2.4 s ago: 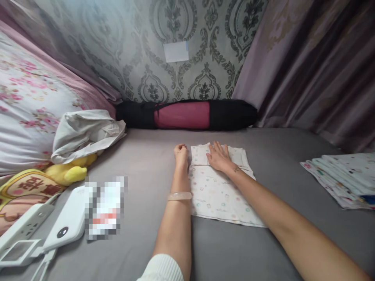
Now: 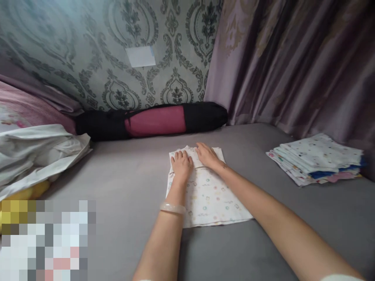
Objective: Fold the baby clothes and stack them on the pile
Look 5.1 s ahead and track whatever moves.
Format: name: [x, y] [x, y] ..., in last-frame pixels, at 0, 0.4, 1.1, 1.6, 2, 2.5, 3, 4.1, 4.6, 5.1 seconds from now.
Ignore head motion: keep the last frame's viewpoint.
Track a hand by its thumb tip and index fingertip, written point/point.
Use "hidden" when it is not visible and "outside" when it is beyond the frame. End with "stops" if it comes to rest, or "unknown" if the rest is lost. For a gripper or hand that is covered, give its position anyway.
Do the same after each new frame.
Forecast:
white patterned baby shirt: [203, 183] [203, 183] [203, 183] [203, 183] [203, 183] [203, 183] [207, 187] [208, 186] [214, 197] [216, 209]
left hand: [189, 158]/[186, 153] [193, 158]/[188, 153] [199, 160]/[187, 153] [196, 161]/[187, 155] [180, 173]/[171, 164] [169, 199]/[163, 191] [178, 213]/[175, 209] [170, 213]/[176, 201] [176, 235]/[181, 224] [176, 257]/[181, 246]
right hand: [196, 149]/[195, 144] [196, 157]/[197, 149] [208, 159]/[208, 150] [208, 159]/[207, 152] [224, 167]/[220, 160] [239, 184]/[235, 180] [254, 230]/[241, 216] [255, 198]/[242, 191] [270, 219]/[255, 215] unknown

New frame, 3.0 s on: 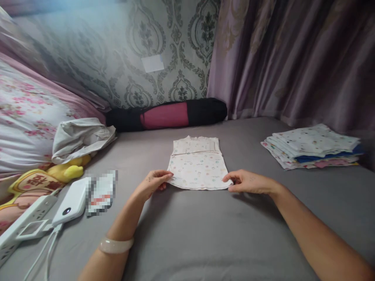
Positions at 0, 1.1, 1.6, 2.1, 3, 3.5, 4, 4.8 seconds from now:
white patterned baby shirt: [198, 162] [198, 160] [199, 165] [201, 174] [200, 160] stops
left hand: [174, 175]/[173, 176] [168, 173]/[173, 168] [169, 183]/[174, 180] [167, 193]/[173, 193] [174, 156]/[173, 160] [174, 151]/[175, 154] [175, 150]/[175, 153] [187, 150]/[182, 148]
right hand: [229, 191]/[223, 185] [232, 168]/[224, 165] [237, 179]/[230, 179] unknown

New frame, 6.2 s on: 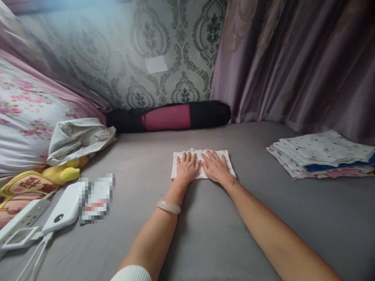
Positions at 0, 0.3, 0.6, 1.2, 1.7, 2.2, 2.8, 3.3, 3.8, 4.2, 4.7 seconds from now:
left hand: [200, 161]/[195, 154] [199, 161]/[194, 154] [196, 161]/[191, 155] [189, 159]/[183, 154] [186, 157]/[180, 152] [186, 159]/[180, 154] [192, 160]/[186, 154] [198, 162]/[194, 155] [196, 158]/[194, 154] [168, 148]/[174, 151] unknown
right hand: [204, 163]/[202, 154] [205, 161]/[204, 152] [207, 161]/[207, 153] [214, 158]/[219, 151] [217, 157]/[222, 150] [218, 157]/[224, 151] [209, 159]/[215, 152] [205, 161]/[206, 152] [203, 162]/[204, 154] [190, 160]/[194, 152] [181, 160]/[184, 152]

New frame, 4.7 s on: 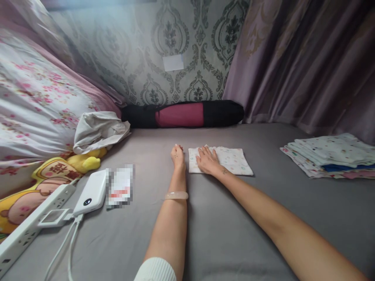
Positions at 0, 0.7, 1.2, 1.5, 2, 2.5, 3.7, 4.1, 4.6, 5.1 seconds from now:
right hand: [198, 156]/[199, 149] [190, 158]/[191, 151] [193, 159]/[193, 152] [198, 158]/[198, 151] unknown

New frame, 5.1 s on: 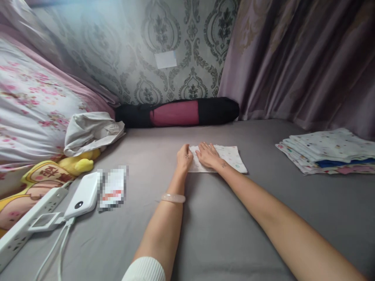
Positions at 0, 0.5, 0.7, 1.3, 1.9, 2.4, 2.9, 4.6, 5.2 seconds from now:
left hand: [188, 150]/[191, 145] [178, 150]/[181, 145] [176, 150]/[178, 145] [175, 150]/[177, 145] [188, 151]/[191, 145] [200, 156]/[201, 152] [207, 157]/[203, 151] unknown
right hand: [198, 151]/[200, 145] [196, 152]/[199, 146] [190, 153]/[193, 147] [184, 157]/[185, 149] [196, 155]/[195, 148] [204, 157]/[201, 150] [213, 155]/[213, 147] [226, 149]/[223, 148] [231, 144]/[228, 144]

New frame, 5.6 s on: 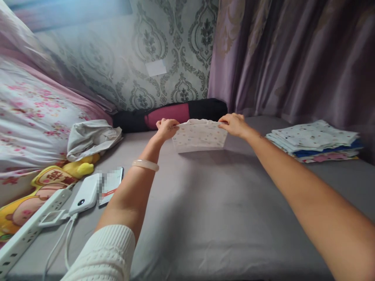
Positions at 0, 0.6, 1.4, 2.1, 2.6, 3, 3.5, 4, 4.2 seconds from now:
white patterned baby shirt: [200, 135] [201, 153] [201, 158] stops
left hand: [178, 128]/[180, 127] [179, 156]/[183, 156] [193, 155]/[194, 152] [199, 154]/[198, 149] [200, 154]/[197, 149] [195, 154]/[193, 149] [193, 154]/[189, 149] [189, 153]/[185, 148] [188, 153]/[183, 149]
right hand: [219, 125]/[218, 125] [225, 154]/[221, 154] [207, 153]/[203, 149] [202, 156]/[198, 149] [203, 154]/[200, 149] [205, 153]/[203, 148] [208, 152]/[207, 147] [214, 150]/[214, 144] [215, 151]/[217, 145]

